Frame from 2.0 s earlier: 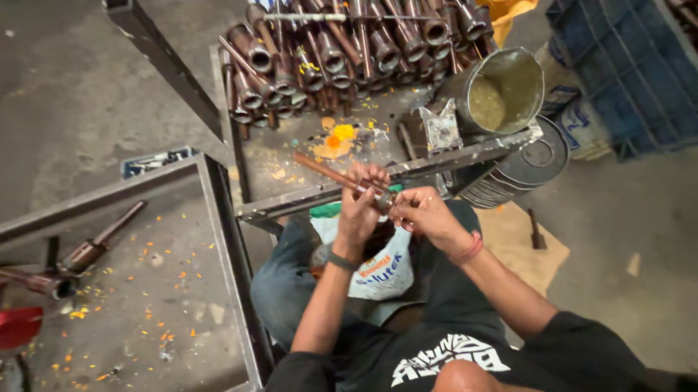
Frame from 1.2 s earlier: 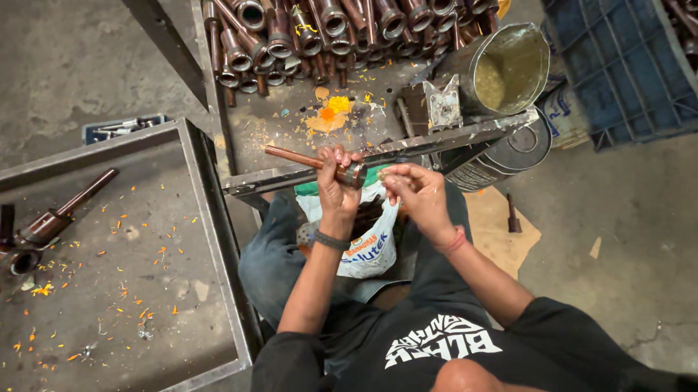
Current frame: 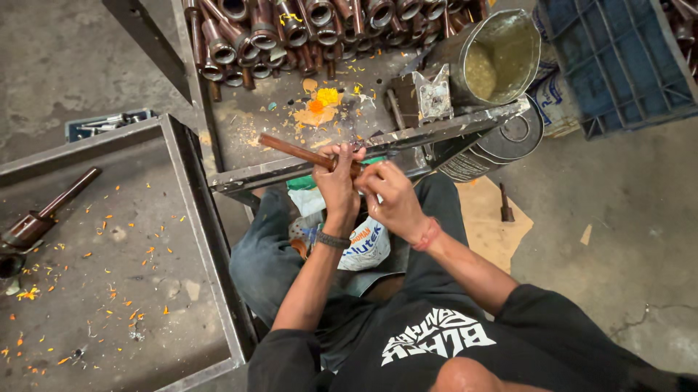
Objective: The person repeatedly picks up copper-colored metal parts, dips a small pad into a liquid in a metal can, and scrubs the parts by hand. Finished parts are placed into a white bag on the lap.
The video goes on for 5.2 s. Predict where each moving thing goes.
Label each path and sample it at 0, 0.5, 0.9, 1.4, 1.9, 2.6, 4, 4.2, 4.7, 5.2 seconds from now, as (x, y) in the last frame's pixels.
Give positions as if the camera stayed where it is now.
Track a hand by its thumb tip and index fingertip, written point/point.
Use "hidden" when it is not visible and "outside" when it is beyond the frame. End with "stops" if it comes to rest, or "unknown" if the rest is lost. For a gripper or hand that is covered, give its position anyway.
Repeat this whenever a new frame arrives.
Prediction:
copper-colored metal tube part: (317, 159) (334, 150) (319, 148) (332, 153) (331, 167) (385, 165) hidden hidden hidden hidden
copper-colored metal tube part: (47, 213) (47, 213) (47, 213) (47, 213) (47, 213) (47, 213) (47, 213) (49, 216) (78, 224) (242, 243)
small scrubbing pad: (359, 180) (385, 160) (360, 172) (374, 168) (376, 171) (401, 202) hidden hidden hidden hidden
left hand: (345, 145)/(339, 150) (375, 165)/(355, 144) (355, 156)/(336, 150) (362, 153)/(344, 156) (344, 147)/(340, 160) (399, 175)/(390, 179) (86, 192)/(53, 178) (75, 205)/(43, 179) (61, 219)/(51, 194) (248, 223)/(238, 222)
right hand: (365, 184)/(362, 180) (387, 154)/(383, 155) (369, 179)/(365, 174) (375, 169)/(372, 163) (378, 171)/(377, 169) (406, 205)/(405, 202) (480, 211)/(483, 206) (498, 231)/(499, 227) (495, 234)/(491, 233) (524, 173)/(526, 169)

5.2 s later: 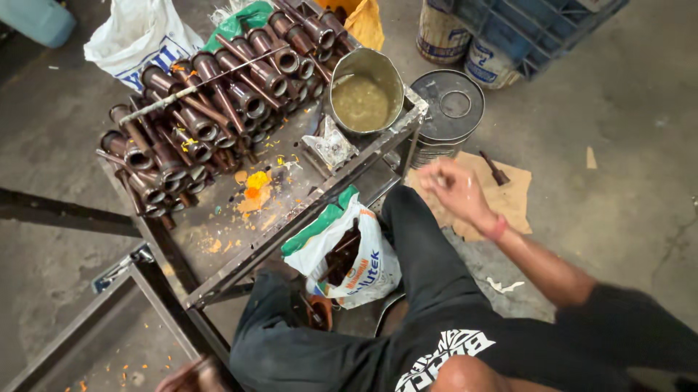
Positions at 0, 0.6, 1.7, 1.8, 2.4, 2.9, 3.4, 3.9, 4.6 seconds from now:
copper-colored metal tube part: (185, 377) (232, 218) (226, 238) (226, 239) (224, 256) (235, 249) (237, 258) (226, 276) (227, 276)
small scrubbing pad: hidden hidden (316, 162) (302, 198) (300, 245) (307, 245) (311, 248) (310, 259) (310, 260)
left hand: (189, 353)/(169, 364) (278, 214)/(260, 211) (261, 230)/(254, 218) (261, 231)/(253, 218) (269, 232)/(251, 230) (268, 234)/(265, 222) (267, 235)/(263, 232) (243, 249)/(256, 246) (248, 239)/(261, 248)
right hand: (425, 180)/(425, 176) (354, 106)/(354, 101) (325, 159)/(320, 156) (311, 196)/(305, 193) (300, 247)/(302, 249) (306, 246)/(308, 250) (309, 251)/(310, 254) (311, 257)/(306, 261) (311, 261)/(311, 264)

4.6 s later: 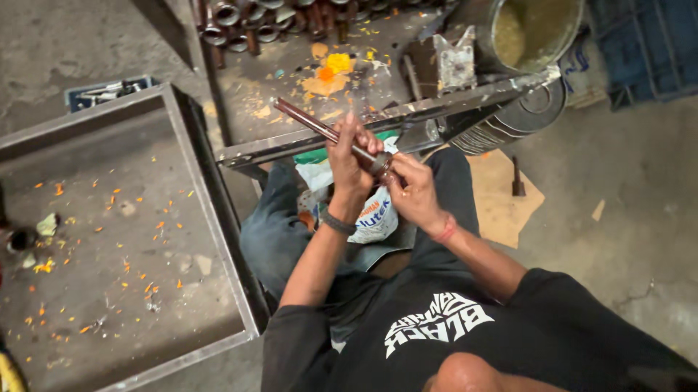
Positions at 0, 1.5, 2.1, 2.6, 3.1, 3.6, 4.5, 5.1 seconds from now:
copper-colored metal tube part: (335, 137) (343, 139) (375, 122) (351, 127) (357, 134) (369, 133) (408, 147) hidden
small scrubbing pad: (389, 169) (391, 165) (416, 152) (396, 157) (406, 149) (397, 177) (436, 198) (495, 206)
left hand: (347, 112)/(353, 130) (365, 121)/(368, 139) (413, 144)/(391, 111) (390, 129)/(366, 123) (391, 136)/(369, 128) (400, 129)/(383, 133) (424, 144)/(415, 155) (401, 176)/(397, 175)
right hand: (390, 171)/(389, 174) (398, 171)/(395, 168) (424, 144)/(420, 147) (402, 158)/(402, 155) (410, 152)/(411, 151) (401, 174)/(392, 165) (439, 202)/(438, 198) (497, 206)/(496, 202)

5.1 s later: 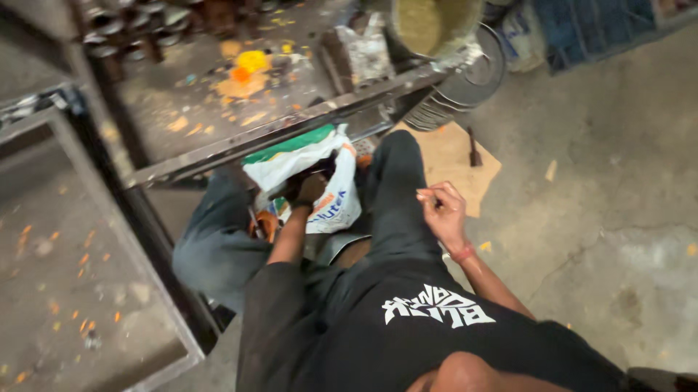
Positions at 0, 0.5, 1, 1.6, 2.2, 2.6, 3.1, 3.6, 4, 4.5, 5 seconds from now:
copper-colored metal tube part: outside outside outside (13, 348) (207, 112) (206, 116) (210, 114) (216, 115) (217, 116) (235, 123) (240, 138)
small scrubbing pad: (420, 195) (388, 190) (385, 191) hidden hidden outside (386, 47) (343, 98) (281, 128) (300, 130) hidden
left hand: (337, 170)/(334, 170) (109, 220)/(102, 213) outside (90, 301)/(35, 289) (266, 140)/(250, 122) (257, 138)/(245, 121) (242, 125)/(239, 109) (220, 119)/(235, 98) (232, 120)/(240, 101) (266, 129)/(254, 106) (240, 116)/(257, 124)
right hand: (422, 195)/(420, 191) (387, 189)/(388, 187) (385, 189)/(386, 186) (438, 136)/(435, 138) (407, 16)/(402, 5) outside outside (351, 94)/(347, 91) (282, 142)/(281, 135) (302, 144)/(301, 144) (302, 158)/(303, 158)

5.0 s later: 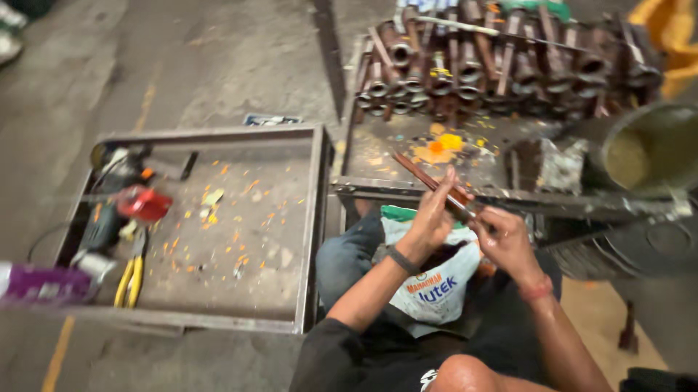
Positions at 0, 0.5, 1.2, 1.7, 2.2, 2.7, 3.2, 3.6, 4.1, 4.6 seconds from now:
copper-colored metal tube part: (436, 189) (432, 193) (417, 187) (415, 181) (410, 183) (416, 186) (420, 190) (440, 176) (423, 185) (416, 194)
small scrubbing pad: hidden hidden (455, 226) (460, 223) (453, 208) (451, 213) (465, 207) (481, 202) (460, 215) (456, 211)
left hand: (445, 175)/(451, 186) (455, 183)/(452, 187) (436, 181)/(437, 188) (416, 175)/(427, 187) (431, 178)/(435, 180) (450, 185)/(446, 175) (445, 185)/(444, 184) (451, 186)/(445, 177) (443, 192)/(433, 184) (436, 177)/(429, 186)
right hand: (471, 226)/(472, 227) (469, 230)/(469, 229) (454, 233)/(453, 234) (468, 225)/(464, 223) (460, 213)/(460, 207) (454, 219)/(455, 216) (467, 208)/(466, 207) (484, 203)/(480, 201) (466, 213)/(464, 208) (460, 209)/(459, 205)

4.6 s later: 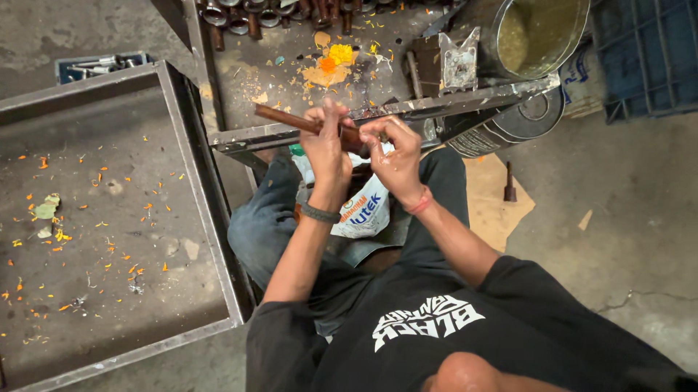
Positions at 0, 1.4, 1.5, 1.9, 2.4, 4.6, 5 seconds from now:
copper-colored metal tube part: (315, 127) (301, 100) (305, 99) (327, 123) (345, 130) hidden hidden
left hand: (333, 101)/(328, 114) (333, 99)/(324, 107) (337, 100)/(326, 108) (344, 110)/(342, 118) (373, 117)/(355, 117) (304, 251)/(301, 247) (284, 185)/(276, 175)
right hand: (368, 134)/(366, 131) (345, 138)/(347, 140) (349, 141)/(353, 142) (361, 145)/(360, 144) (419, 196)/(417, 196) unknown

